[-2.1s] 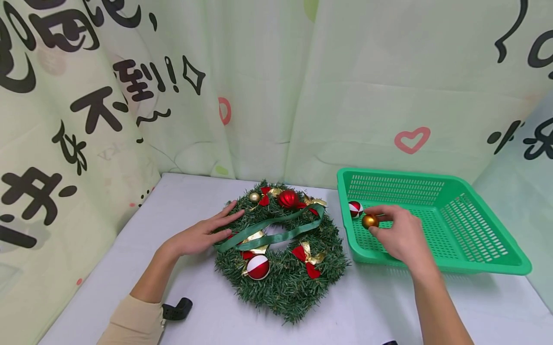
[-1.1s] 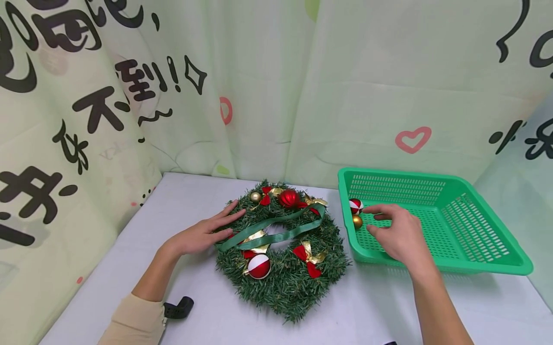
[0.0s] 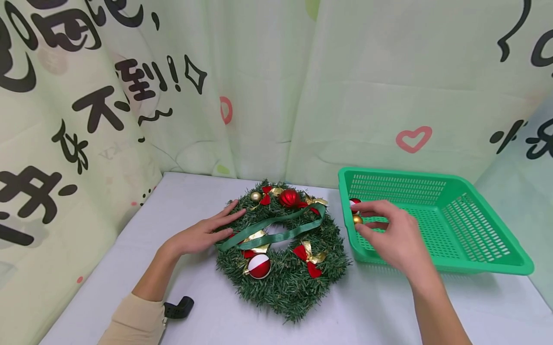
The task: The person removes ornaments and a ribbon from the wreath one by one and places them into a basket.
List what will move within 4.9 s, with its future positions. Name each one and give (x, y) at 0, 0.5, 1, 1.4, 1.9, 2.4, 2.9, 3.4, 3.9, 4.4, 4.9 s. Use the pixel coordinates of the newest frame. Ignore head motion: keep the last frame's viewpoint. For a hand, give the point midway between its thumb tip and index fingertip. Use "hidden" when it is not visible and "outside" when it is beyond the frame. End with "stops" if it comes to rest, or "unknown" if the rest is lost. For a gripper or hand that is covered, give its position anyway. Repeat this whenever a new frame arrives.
right hand: (359, 216) (345, 225) (329, 235) (317, 247) (307, 260) (292, 261) (280, 260) (271, 261) stops

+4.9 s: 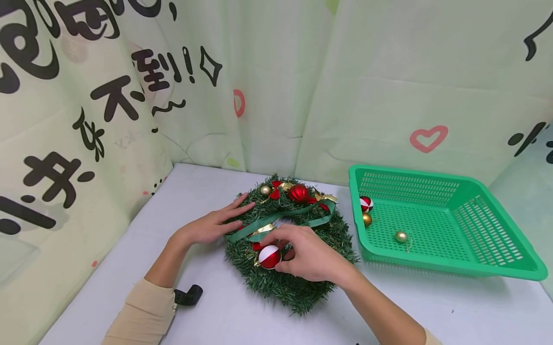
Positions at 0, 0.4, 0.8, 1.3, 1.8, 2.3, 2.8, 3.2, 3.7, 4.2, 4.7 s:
red and white ball ornament: (270, 257) (273, 255) (276, 254) (280, 252) (286, 247) (297, 241) (306, 236) (317, 232) (334, 227) (346, 223) (354, 218)
right hand: (276, 257) (280, 255) (282, 254) (286, 252) (293, 247) (303, 242) (313, 237) (323, 234) (339, 228) (351, 223) (358, 218)

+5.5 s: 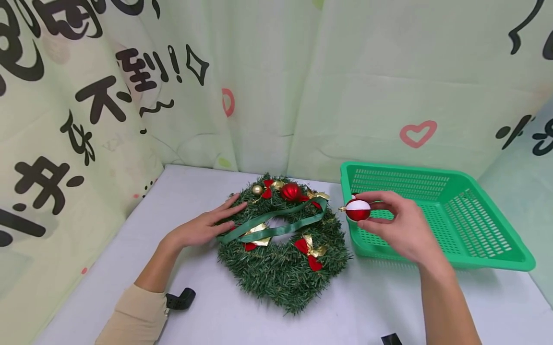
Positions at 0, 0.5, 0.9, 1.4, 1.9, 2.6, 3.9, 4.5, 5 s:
red and white ball ornament: (358, 210) (365, 209) (369, 210) (374, 213) (377, 218) (380, 240) stops
right hand: (361, 208) (368, 207) (372, 207) (377, 210) (378, 217) (378, 217) (374, 213) (373, 200) (377, 191)

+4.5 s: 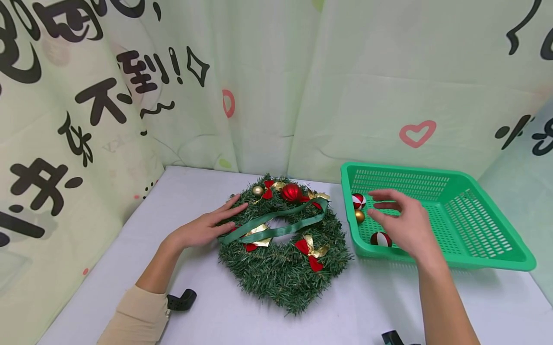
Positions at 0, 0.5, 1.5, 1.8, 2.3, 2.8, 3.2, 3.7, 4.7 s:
right hand: (374, 200) (377, 191) (342, 184) (334, 181) (323, 174) (314, 170) (304, 170) (301, 176) (295, 187)

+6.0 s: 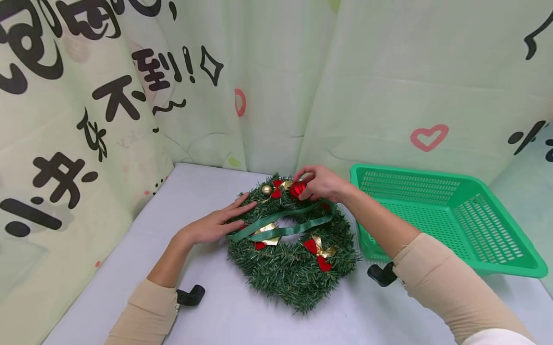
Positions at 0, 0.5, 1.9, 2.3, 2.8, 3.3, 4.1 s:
ribbed red ball ornament: (298, 191) (296, 189) (318, 166) (334, 167) (351, 175) (360, 181) (372, 193)
right hand: (303, 190) (302, 188) (326, 163) (341, 164) (358, 171) (367, 176) (378, 188)

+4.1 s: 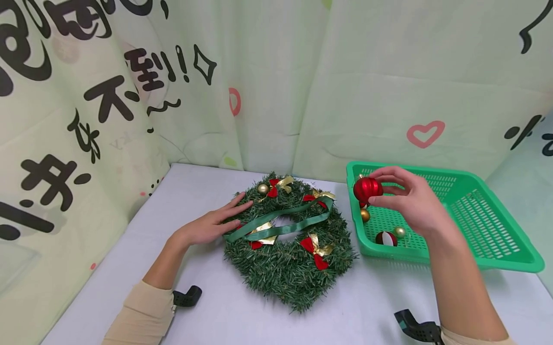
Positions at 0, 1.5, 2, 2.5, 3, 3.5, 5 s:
ribbed red ball ornament: (367, 191) (380, 203) (378, 205) (378, 208) (376, 210) (378, 213) (372, 229)
right hand: (374, 185) (386, 198) (384, 201) (384, 203) (382, 205) (383, 207) (380, 212)

